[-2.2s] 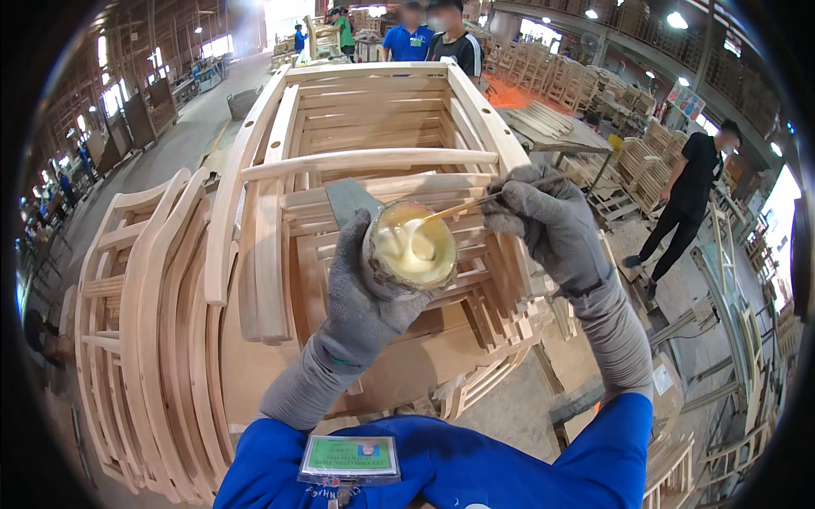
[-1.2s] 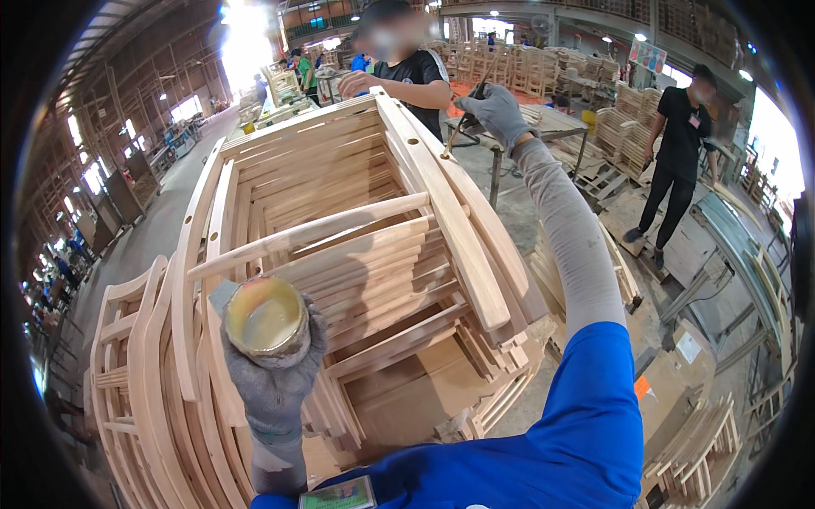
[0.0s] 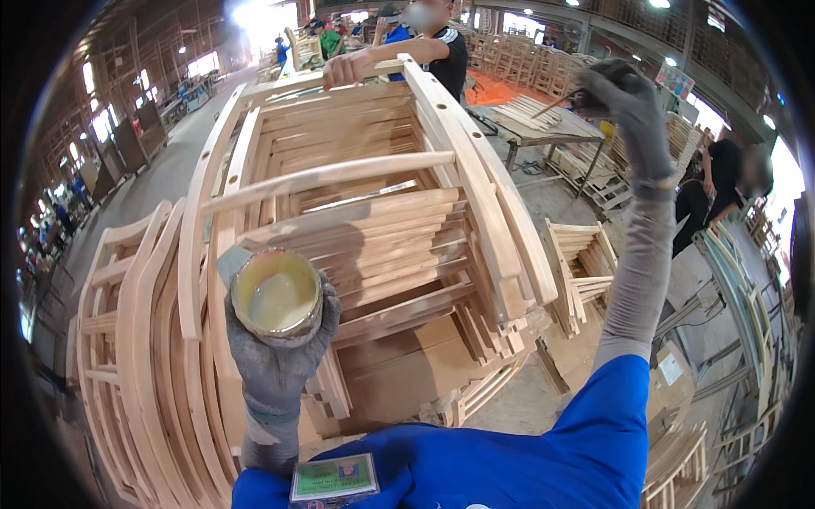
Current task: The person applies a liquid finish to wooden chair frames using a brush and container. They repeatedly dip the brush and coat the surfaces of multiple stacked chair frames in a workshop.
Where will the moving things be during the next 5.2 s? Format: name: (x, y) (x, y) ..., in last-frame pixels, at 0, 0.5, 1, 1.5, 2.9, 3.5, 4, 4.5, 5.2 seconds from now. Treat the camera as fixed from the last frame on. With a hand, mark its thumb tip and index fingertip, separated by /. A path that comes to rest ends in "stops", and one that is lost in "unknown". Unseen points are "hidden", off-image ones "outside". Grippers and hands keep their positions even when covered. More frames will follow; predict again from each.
round cup of glue: (278, 296) (198, 297) (186, 312) (183, 283) (159, 285) (162, 284) (160, 282) (177, 236) (308, 164)
thin wooden glue brush: (567, 98) (585, 121) (205, 239) (217, 197) (260, 78) (248, 82) (250, 82) (190, 135) (362, 108)
flat metal scraper: (233, 263) (150, 288) (127, 289) (134, 278) (125, 280) (127, 280) (125, 280) (135, 235) (261, 153)
left hand: (234, 287)/(282, 259) (160, 298)/(210, 263) (137, 304)/(172, 271) (143, 279)/(169, 248) (130, 290)/(150, 262) (132, 291)/(154, 264) (131, 289)/(152, 261) (140, 237)/(169, 210) (265, 148)/(309, 145)
right hand: (587, 74)/(582, 74) (580, 111)/(560, 104) (204, 268)/(193, 246) (235, 168)/(223, 178) (249, 73)/(257, 75) (238, 82)/(245, 82) (241, 79)/(243, 78) (191, 150)/(185, 148) (378, 88)/(363, 98)

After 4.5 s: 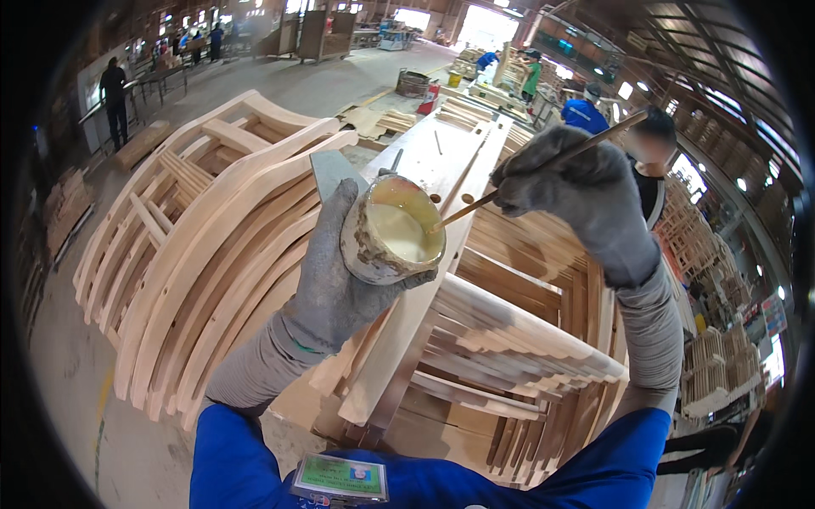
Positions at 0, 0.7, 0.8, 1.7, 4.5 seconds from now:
round cup of glue: (395, 230) (565, 273) (578, 278) (560, 274) (330, 318)
thin wooden glue brush: (541, 169) (634, 262) (639, 269) (674, 226) hidden
flat metal scraper: (334, 173) (536, 221) (555, 230) (538, 230) (240, 302)
left hand: (341, 186)/(402, 186) (548, 225)/(574, 251) (562, 231)/(582, 259) (542, 235)/(555, 272) (283, 337)/(328, 293)
right hand: (527, 187)/(519, 173) (657, 259)/(640, 253) (659, 265)/(645, 259) (678, 213)/(676, 222) (577, 333)/(584, 308)

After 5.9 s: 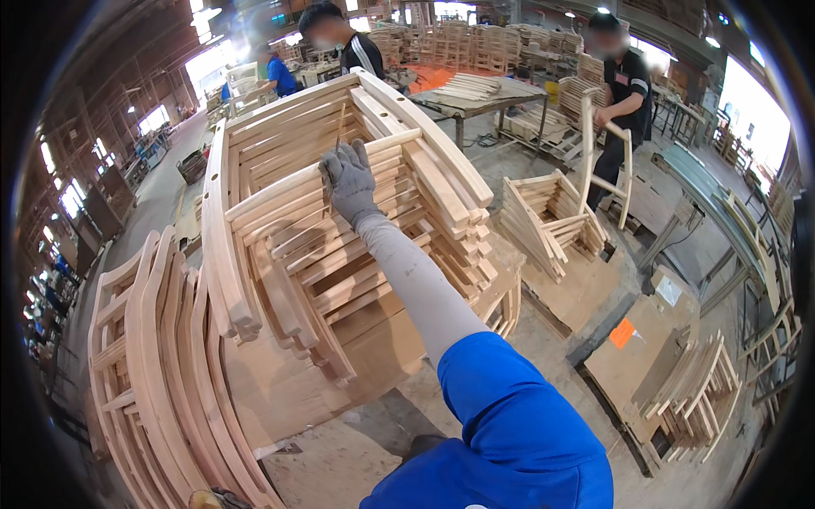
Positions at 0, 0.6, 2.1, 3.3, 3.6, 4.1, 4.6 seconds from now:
round cup of glue: (210, 501) outside hidden hidden outside (132, 504) hidden
thin wooden glue brush: (340, 134) hidden (173, 434) (193, 488) (207, 496) (175, 477) (143, 403)
wooden chair back frame: (127, 350) (127, 350) (127, 350) (142, 362) (143, 352) (138, 341) (134, 304)
left hand: (191, 494)/(194, 474) outside unknown
right hand: (323, 169)/(325, 159) (329, 171)/(324, 162) (172, 434)/(165, 428) (199, 501)/(177, 479) (218, 507)/(189, 488) (186, 490)/(159, 465) (155, 428)/(135, 391)

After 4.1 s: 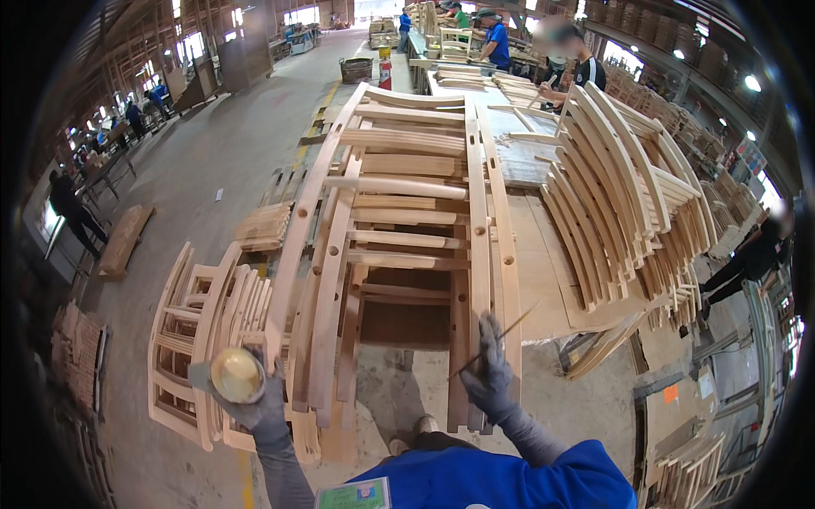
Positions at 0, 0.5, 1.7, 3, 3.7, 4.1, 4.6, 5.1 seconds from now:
round cup of glue: (237, 375) (242, 283) (330, 212) (300, 177) (328, 156) (350, 144) (315, 110) (275, 185)
thin wooden glue brush: (493, 341) (534, 236) (548, 237) (548, 193) (542, 195) (547, 183) hidden hidden
flat metal scraper: (200, 374) (199, 271) (294, 197) hidden (284, 163) (309, 150) hidden hidden
wooden chair back frame: (401, 172) (415, 136) (431, 135) (443, 124) (455, 114) (463, 111) (461, 106) (451, 111)
left hand: (211, 381)/(226, 351) (218, 287)/(245, 257) (297, 212)/(329, 196) (263, 191)/(278, 171) (294, 154)/(314, 146) (318, 142)/(333, 136) (294, 115)/(310, 101) (241, 184)/(274, 164)
right hand: (469, 365)/(483, 319) (505, 270)/(522, 218) (525, 261)/(541, 222) (518, 213)/(526, 185) (517, 202)/(527, 180) (525, 189)/(531, 173) (521, 143)/(526, 138) (549, 106)/(544, 98)

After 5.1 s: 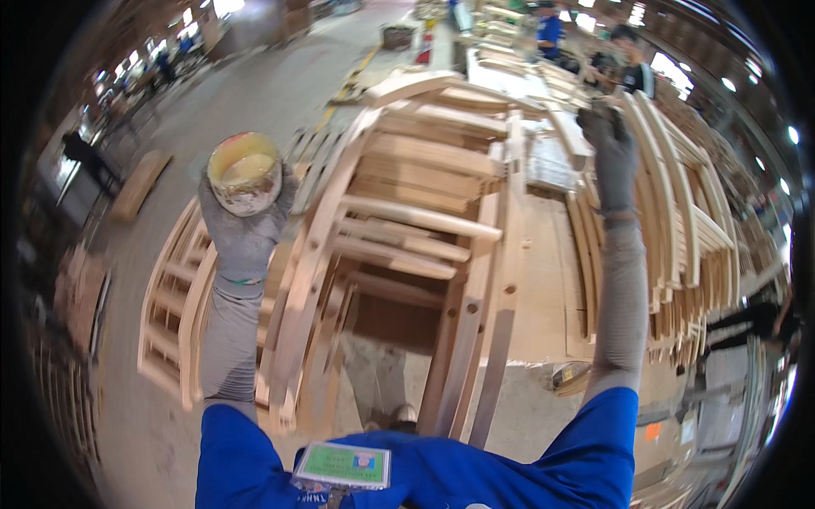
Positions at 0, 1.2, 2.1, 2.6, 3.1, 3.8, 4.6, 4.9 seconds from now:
round cup of glue: (246, 173) (278, 356) (266, 341) (264, 338) (258, 338) (304, 338) (372, 346) (355, 344)
thin wooden glue brush: hidden (322, 332) (307, 201) (302, 200) (310, 197) (357, 329) (573, 292) (564, 282)
flat metal scraper: hidden (236, 316) (230, 316) (227, 313) (222, 311) (260, 291) (345, 292) (327, 294)
left hand: (207, 172)/(248, 148) (263, 357)/(263, 326) (291, 362)/(246, 321) (278, 358)/(248, 321) (278, 360)/(240, 319) (264, 314)/(295, 303) (335, 310)/(379, 313) (319, 309)/(363, 314)
right hand: (596, 114)/(591, 102) (334, 327)/(331, 320) (297, 206)/(303, 205) (295, 218)/(304, 213) (302, 207)/(309, 206) (344, 342)/(345, 324) (580, 280)/(578, 282) (554, 272)/(559, 276)

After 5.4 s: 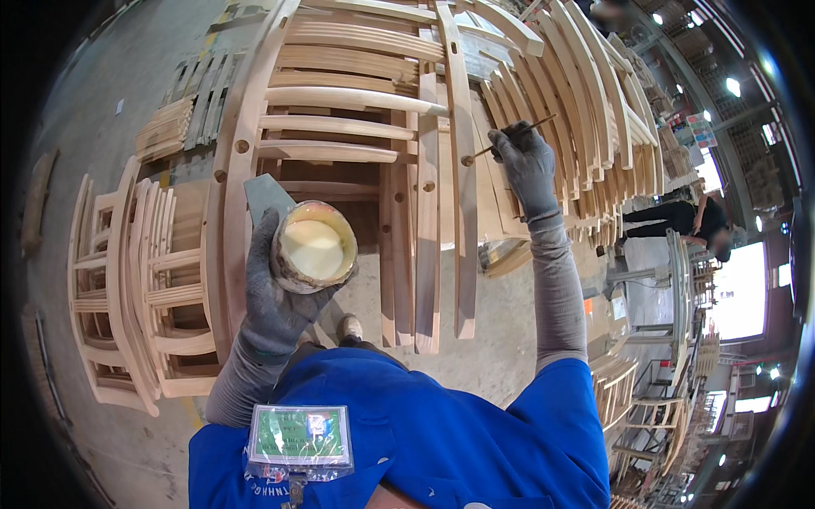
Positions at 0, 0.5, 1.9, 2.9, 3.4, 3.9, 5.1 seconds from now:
round cup of glue: (313, 247) (310, 245) (336, 252) (323, 182) (286, 207) (281, 201) (270, 227)
thin wooden glue brush: (511, 137) (511, 138) (472, 261) (497, 21) (473, 17) (462, 19) (476, 20)
flat metal scraper: (266, 196) (260, 196) (271, 179) (276, 132) (241, 159) (238, 153) (205, 182)
left hand: (264, 221)/(314, 210) (256, 224)/(305, 210) (282, 213)/(332, 200) (271, 154)/(326, 145) (229, 189)/(279, 172) (225, 184)/(279, 167) (204, 214)/(255, 182)
right hand: (492, 135)/(499, 140) (492, 130)/(497, 144) (443, 276)/(440, 254) (510, 7)/(510, 15) (456, 15)/(468, 18) (452, 21)/(457, 21) (471, 16)/(475, 16)

